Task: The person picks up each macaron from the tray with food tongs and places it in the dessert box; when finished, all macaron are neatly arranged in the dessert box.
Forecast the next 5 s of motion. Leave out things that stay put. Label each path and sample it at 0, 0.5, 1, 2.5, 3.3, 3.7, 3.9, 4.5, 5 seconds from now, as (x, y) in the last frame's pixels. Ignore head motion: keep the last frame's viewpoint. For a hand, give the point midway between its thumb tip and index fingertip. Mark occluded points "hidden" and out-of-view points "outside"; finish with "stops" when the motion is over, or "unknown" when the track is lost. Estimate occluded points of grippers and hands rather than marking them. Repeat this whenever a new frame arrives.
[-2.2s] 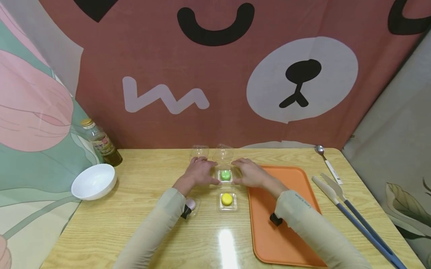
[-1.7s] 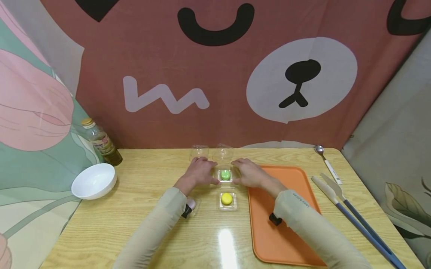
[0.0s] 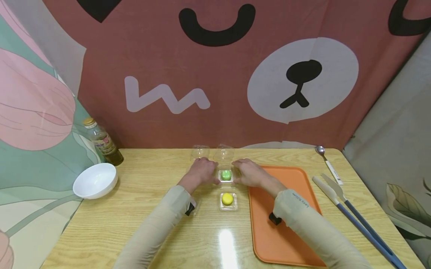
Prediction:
left hand: (221, 174) (222, 174) (221, 174) (222, 174) (219, 173) (213, 170) (206, 168) (191, 186) (188, 197)
right hand: (234, 173) (234, 173) (234, 174) (234, 174) (234, 174) (234, 174) (234, 174) (233, 168) (236, 154)

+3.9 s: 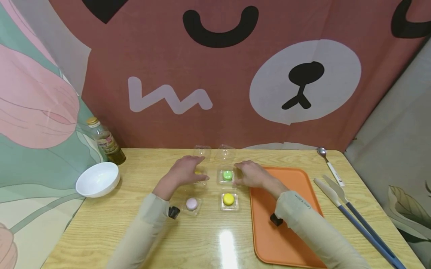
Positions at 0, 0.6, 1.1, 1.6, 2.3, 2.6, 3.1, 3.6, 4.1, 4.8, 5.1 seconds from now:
left hand: (208, 168) (193, 186) (189, 197) (189, 200) stops
right hand: (235, 175) (235, 169) (237, 154) (236, 155) (234, 159) (233, 159) (233, 159) (233, 157) (236, 155) stops

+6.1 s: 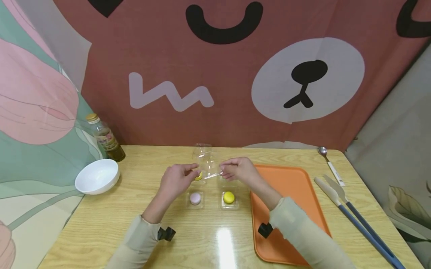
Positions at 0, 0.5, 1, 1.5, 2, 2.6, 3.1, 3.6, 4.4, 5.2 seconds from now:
clear plastic dome lid: (210, 167) (210, 165) (210, 166) (209, 168) (206, 173) (204, 180) (198, 189) (199, 192) (194, 196) (195, 197)
left hand: (201, 168) (202, 168) (203, 162) (204, 165) (207, 172) (200, 179) (198, 185) (197, 187) (191, 195) (191, 197)
right hand: (222, 167) (221, 165) (220, 162) (219, 165) (218, 165) (215, 173) (206, 188) (205, 191) (201, 194) (200, 197)

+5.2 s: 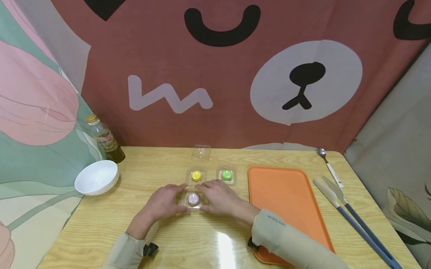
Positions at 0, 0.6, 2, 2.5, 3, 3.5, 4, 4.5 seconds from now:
left hand: (189, 198) (190, 198) (189, 198) (189, 199) (189, 197) (188, 198) (184, 191) (182, 158)
right hand: (199, 198) (199, 199) (198, 199) (198, 199) (206, 193) (228, 188) (233, 194) (235, 199)

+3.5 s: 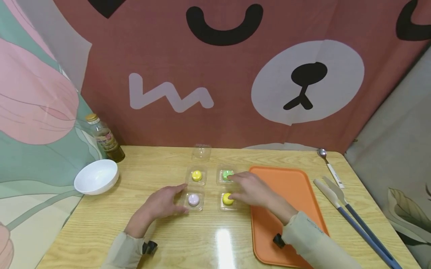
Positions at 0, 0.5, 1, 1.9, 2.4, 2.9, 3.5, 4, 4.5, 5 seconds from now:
clear plastic dome lid: (201, 152) (201, 152) (201, 152) (201, 152) (201, 152) (203, 153) (203, 152) (204, 151) (217, 150) (231, 156)
left hand: (189, 198) (184, 191) (182, 158) (189, 155) (192, 156) (194, 157) (195, 156) (195, 155) (207, 154) (219, 158)
right hand: (229, 188) (234, 194) (235, 199) stops

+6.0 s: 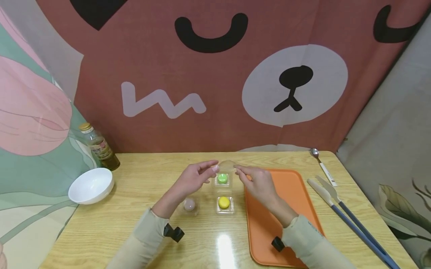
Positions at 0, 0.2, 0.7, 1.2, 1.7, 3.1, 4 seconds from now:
clear plastic dome lid: (227, 167) (227, 170) (227, 177) (226, 181) (225, 190) (224, 202) (224, 202)
left hand: (221, 165) (223, 169) (225, 175) (220, 178) (222, 185) (220, 202) (222, 202)
right hand: (237, 169) (237, 172) (237, 175) (238, 183) (235, 190) (232, 202) (234, 201)

